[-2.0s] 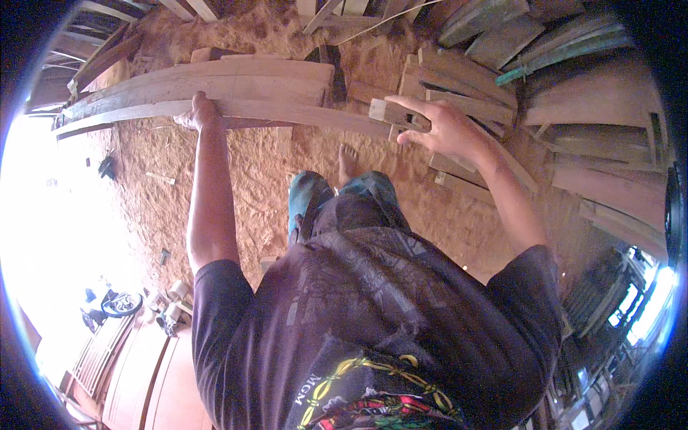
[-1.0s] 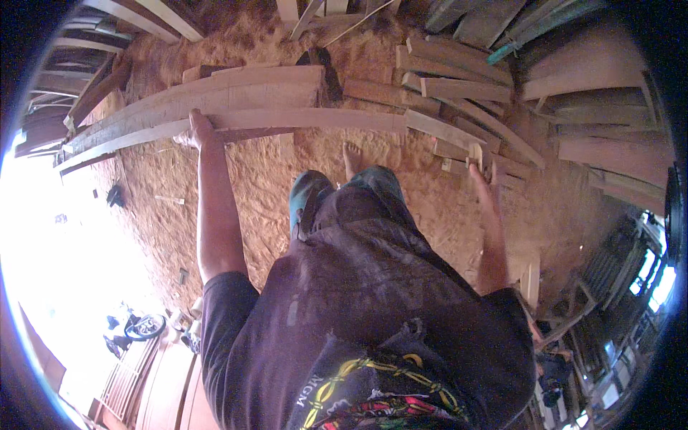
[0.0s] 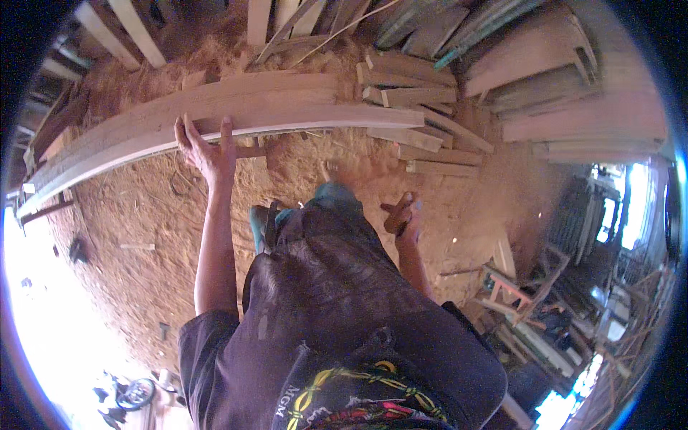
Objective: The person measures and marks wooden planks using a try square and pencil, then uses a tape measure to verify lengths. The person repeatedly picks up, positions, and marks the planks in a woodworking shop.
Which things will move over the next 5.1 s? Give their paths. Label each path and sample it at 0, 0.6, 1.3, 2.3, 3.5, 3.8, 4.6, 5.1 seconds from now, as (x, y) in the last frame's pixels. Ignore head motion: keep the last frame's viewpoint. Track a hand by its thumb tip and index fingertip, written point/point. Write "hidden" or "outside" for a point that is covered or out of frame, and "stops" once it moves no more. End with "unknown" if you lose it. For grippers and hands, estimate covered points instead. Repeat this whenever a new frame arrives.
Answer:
wooden hand plane: (400, 213) (398, 65) (340, 103) (375, 107) (474, 105) (415, 186) (424, 145) (379, 137)
long wooden plank with dark knots: (231, 120) (296, 122) (267, 123) (276, 123) (262, 118) (262, 118) (226, 120) (226, 127)
left hand: (228, 121)/(183, 114) (372, 138)/(327, 135) (395, 131)/(350, 135) (398, 135)/(342, 137) (317, 209)/(297, 200) (304, 158)/(291, 140) (264, 134)/(298, 103) (273, 136)/(310, 106)
right hand: (415, 202)/(406, 197) (407, 83)/(400, 54) (356, 123)/(333, 90) (380, 123)/(361, 94) (487, 104)/(475, 97) (422, 167)/(413, 166) (421, 135)/(432, 151) (368, 123)/(394, 141)

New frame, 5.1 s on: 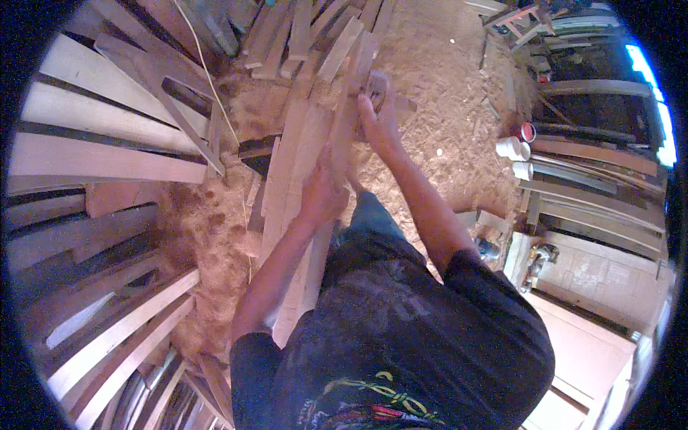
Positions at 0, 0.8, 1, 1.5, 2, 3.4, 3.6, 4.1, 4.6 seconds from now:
wooden hand plane: (376, 91) (371, 105) (375, 74) (373, 62) (369, 66) (382, 242) (352, 270) (322, 324) (313, 383)
long wooden plank with dark knots: (323, 231) (318, 233) (316, 233) (315, 224) (308, 226) (293, 350) stops
left hand: (341, 188)/(322, 146) (345, 179)/(324, 141) (344, 178)/(319, 140) (339, 170)/(315, 140) (331, 173)/(311, 140) (410, 323)/(407, 322) (426, 330)/(424, 329) (405, 330)/(404, 326) (382, 371)/(381, 367)
right hand: (361, 97)/(382, 78) (355, 105)/(374, 87) (360, 81)/(376, 66) (359, 64)/(369, 50) (360, 59)/(368, 50) (367, 253)/(368, 244) (347, 288)/(334, 267) (325, 337)/(313, 321) (318, 391)/(308, 381)

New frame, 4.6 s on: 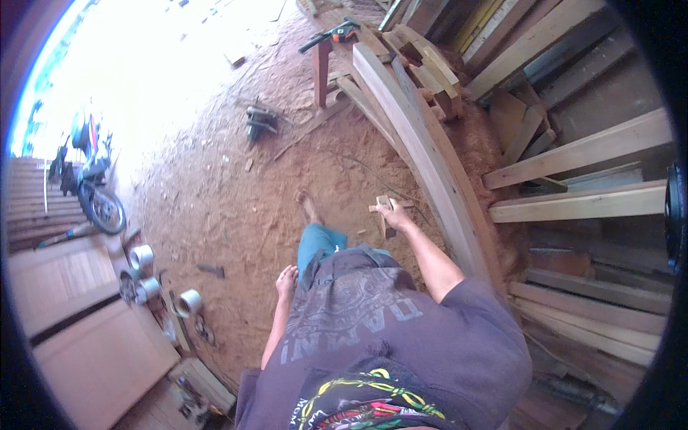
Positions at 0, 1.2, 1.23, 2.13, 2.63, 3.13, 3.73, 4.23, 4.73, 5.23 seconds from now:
wooden hand plane: (385, 213) (343, 178) (342, 178) (370, 93) (371, 94) (399, 117) (362, 86) (358, 4) (341, 7) (339, 6)
long wooden plank with dark knots: (457, 220) (457, 220) (457, 220) (402, 207) (404, 201) (418, 199) (402, 176) (450, 206) stops
left hand: (291, 267)/(290, 263) (356, 70)/(376, 63) (356, 71)/(375, 65) (347, 61)/(378, 77) (348, 63)/(381, 78) (349, 62)/(383, 79) (350, 68)/(381, 85) (315, 16)/(328, 23) (301, 25)/(306, 29) (296, 50)/(295, 54)
right hand: (376, 209)/(384, 202) (350, 167)/(355, 176) (350, 171)/(355, 181) (376, 87)/(369, 115) (377, 91)/(374, 116) (398, 105)/(396, 133) (368, 82)/(366, 107) (343, 9)/(367, 11) (322, 16)/(337, 5) (316, 65)/(327, 69)

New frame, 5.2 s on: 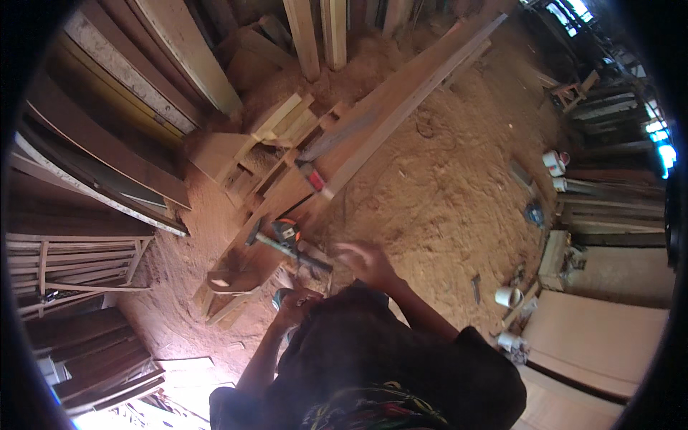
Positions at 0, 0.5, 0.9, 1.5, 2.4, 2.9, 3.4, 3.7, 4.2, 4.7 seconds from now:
long wooden plank with dark knots: (414, 102) (414, 102) (414, 102) (448, 65) (456, 76) (459, 69) (482, 74) (473, 74) (456, 64) outside
left hand: (317, 299)/(321, 298) (424, 244)/(420, 239) (444, 186)/(440, 184) (421, 71)/(431, 85) (429, 101)/(419, 106) (464, 120)/(444, 120) (556, 89)/(529, 55) (549, 71)/(526, 47) (519, 10)/outside outside
right hand: (346, 259)/(343, 247) (443, 300)/(443, 301) (439, 271)/(437, 274) (482, 178)/(479, 179) (480, 44)/(480, 47) (483, 27)/(478, 29) (439, 35)/(435, 38) (417, 42)/(410, 48) (386, 54)/(381, 63) (387, 10)/(382, 15)

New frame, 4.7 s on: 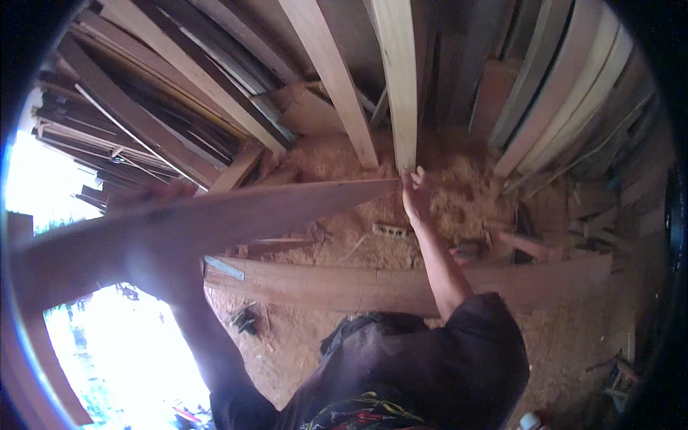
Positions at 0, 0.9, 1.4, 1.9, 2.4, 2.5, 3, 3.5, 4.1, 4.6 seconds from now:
long wooden plank with dark knots: (183, 231) outside outside (411, 24) stops
long pinkish wooden plank: (328, 64) (328, 64) (328, 64) (328, 64) (257, 55) (250, 56) (172, 196) (261, 370) (270, 388) (288, 378)
left hand: (138, 232)/(144, 192) (347, 261)/(331, 245) (346, 270)/(344, 268) (345, 278)/(344, 278) (349, 281)/(345, 278) (348, 279)/(344, 276) (157, 221)/(150, 197) (191, 427)/(194, 414) outside (249, 397)/(246, 381)
right hand: (401, 169)/(416, 164) outside outside (328, 17)/outside (309, 20)/outside (306, 30)/outside (318, 179)/(323, 133) (344, 268)/(317, 255) (334, 314)/(306, 310) (400, 335)/(374, 323)

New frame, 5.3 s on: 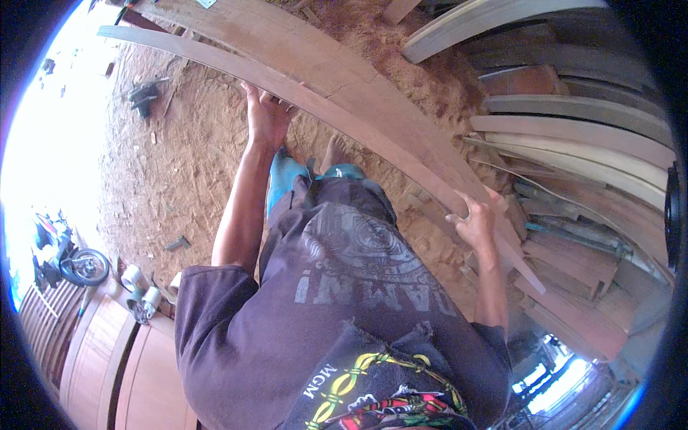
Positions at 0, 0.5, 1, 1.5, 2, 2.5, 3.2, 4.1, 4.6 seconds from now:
long pinkish wooden plank: (349, 127) (354, 115) (358, 112) (349, 98) (349, 96) (341, 109) (324, 113) stops
orange and black tape measure: outside outside outside outside outside outside outside (193, 50) (234, 55)
left hand: (242, 82)/(285, 78) (322, 86)/(338, 100) (345, 95)/(340, 111) (283, 114)/(287, 116) (168, 70)/(170, 71) (135, 20)/(136, 20) outside (205, 92)/(220, 66) (226, 91)/(231, 69)
right hand: (449, 219)/(457, 193) (460, 235)/(468, 214) (460, 231)/(469, 210) (396, 143)/(413, 121) (309, 89)/(316, 78) (311, 34)/(317, 29) (209, 79)/(218, 78) (213, 82)/(222, 82) (287, 103)/(287, 104)

